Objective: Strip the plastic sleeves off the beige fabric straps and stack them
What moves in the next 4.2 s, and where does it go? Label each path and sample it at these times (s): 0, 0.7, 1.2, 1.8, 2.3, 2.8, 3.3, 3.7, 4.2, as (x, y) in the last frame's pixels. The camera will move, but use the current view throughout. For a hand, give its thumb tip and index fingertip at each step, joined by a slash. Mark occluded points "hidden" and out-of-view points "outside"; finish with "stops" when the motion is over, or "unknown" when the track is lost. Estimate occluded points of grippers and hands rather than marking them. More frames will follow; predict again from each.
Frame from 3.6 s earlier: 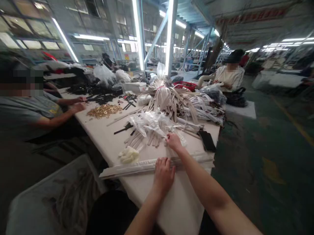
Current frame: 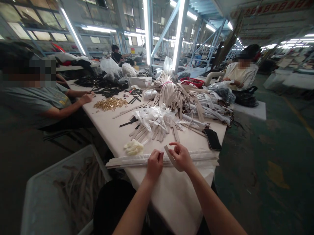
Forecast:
clear plastic sleeve: (166, 157) (161, 151) (147, 134) (155, 141) (148, 146) (151, 142) (150, 146) (147, 145) (146, 145)
beige fabric strap: (175, 140) (169, 169) (184, 153) (184, 153) (184, 153) (184, 153) (184, 153) (180, 157) (192, 155)
left hand: (163, 154)/(163, 158) (147, 150)/(147, 150) (116, 123)/(113, 121) (167, 149)/(168, 154) (162, 147)/(163, 150) (164, 148)/(166, 151) (162, 148)/(163, 150) (159, 147)/(161, 150) (159, 147)/(160, 150)
right hand: (169, 149)/(170, 147) (175, 155)/(172, 150) (172, 148)/(170, 151) (165, 148)/(164, 149) (163, 152)/(162, 156) (166, 150)/(164, 155) (167, 157)/(165, 156) (174, 191)/(165, 190) (173, 186)/(169, 187)

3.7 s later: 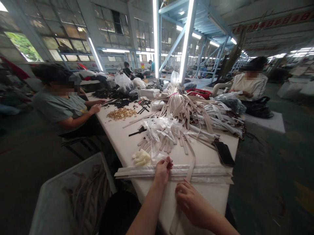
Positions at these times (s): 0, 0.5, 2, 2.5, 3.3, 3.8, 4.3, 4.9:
clear plastic sleeve: (157, 155) (156, 156) (156, 154) (157, 155) (157, 154) (157, 155) (155, 150) (155, 148)
beige fabric strap: (191, 170) (204, 169) (209, 164) (209, 164) (210, 163) (209, 163) (202, 164) (196, 162)
right hand: (185, 209)/(176, 206) (184, 202)/(180, 203) (178, 166)/(175, 172) (177, 166)/(175, 172) (178, 165)/(176, 171) (176, 166)/(175, 172) (180, 166)/(179, 175) (181, 164)/(181, 172)

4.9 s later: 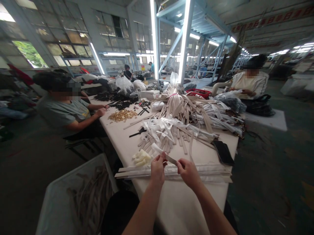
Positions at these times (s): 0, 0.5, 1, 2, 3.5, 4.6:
beige fabric strap: (192, 161) (190, 164) (191, 172) (177, 175) (176, 164) (178, 163)
left hand: (164, 153)/(166, 155) (167, 157)/(169, 159) (169, 162)/(172, 165) (167, 160)/(169, 163) (171, 158)/(175, 162) (175, 158)/(179, 161)
right hand: (177, 162)/(178, 170) (175, 167)/(177, 177) (176, 174)/(176, 184) (177, 175)/(176, 179) (181, 168)/(180, 173) (184, 166)/(182, 168)

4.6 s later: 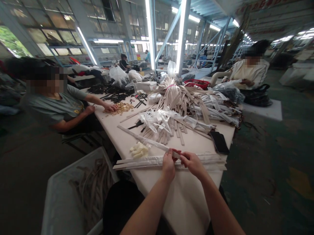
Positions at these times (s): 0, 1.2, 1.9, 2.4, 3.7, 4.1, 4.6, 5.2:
bundle of sleeved beige straps: (179, 164) (179, 164) (165, 165) (161, 172) hidden hidden hidden hidden
clear plastic sleeve: (146, 140) (168, 158) hidden hidden hidden hidden hidden hidden
beige fabric strap: (174, 154) (168, 158) hidden hidden hidden hidden hidden hidden
clear plastic sleeve: hidden hidden hidden hidden hidden hidden (171, 116) (158, 134)
left hand: (171, 150)/(175, 152) (121, 156)/(120, 156) (151, 176)/(158, 158) (156, 173)/(154, 168) unknown
right hand: (180, 157)/(178, 159) (212, 157)/(216, 161) (187, 170)/(180, 156) (188, 171)/(182, 166) (110, 190)/(109, 189) (162, 143)/(164, 140) (176, 118)/(177, 115) (163, 160)/(163, 165)

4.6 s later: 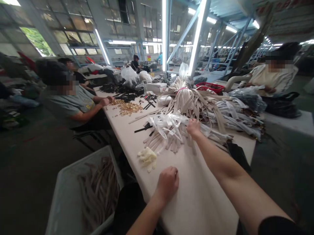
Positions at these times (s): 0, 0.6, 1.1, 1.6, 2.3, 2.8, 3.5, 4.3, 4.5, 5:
clear plastic sleeve: (184, 122) (171, 142) (170, 164) (173, 171) (163, 167) (162, 163) (160, 161) (163, 154) (164, 154) (164, 156)
beige fabric strap: hidden (193, 143) (193, 143) (193, 143) (193, 143) (192, 141) (198, 154) (209, 167) stops
left hand: (176, 176)/(179, 177) (171, 152)/(174, 153) (133, 133)/(139, 133) (193, 190)/(195, 192) (183, 171)/(184, 173) (176, 168)/(178, 170) (176, 164)/(177, 165) (177, 163)/(177, 165) (181, 166)/(181, 168) (182, 166)/(183, 169)
right hand: (189, 125)/(190, 122) (177, 174)/(177, 180) (205, 194)/(206, 201) (193, 181)/(194, 189) (189, 169)/(190, 174) (196, 151)/(196, 148) (196, 172)/(194, 178) (182, 170)/(181, 174) (183, 168)/(181, 173) (189, 175)/(187, 178)

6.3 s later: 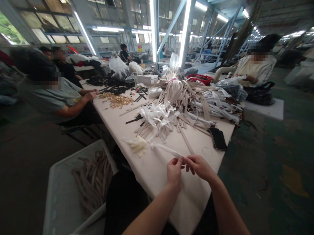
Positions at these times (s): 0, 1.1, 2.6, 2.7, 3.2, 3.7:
clear plastic sleeve: (152, 145) (149, 152) (151, 134) (154, 135) (151, 137) (150, 137)
beige fabric strap: (191, 154) (191, 162) (188, 153) (187, 153) (182, 164) (181, 165)
left hand: (181, 157)/(183, 160) (184, 153)/(192, 161) (122, 107)/(126, 111) (138, 120)/(139, 125) (161, 144)/(165, 147) (173, 153)/(180, 158)
right hand: (186, 160)/(187, 168) (189, 160)/(186, 165) (185, 154)/(185, 161) (183, 153)/(184, 160) (175, 158)/(176, 166) (182, 166)/(181, 173)

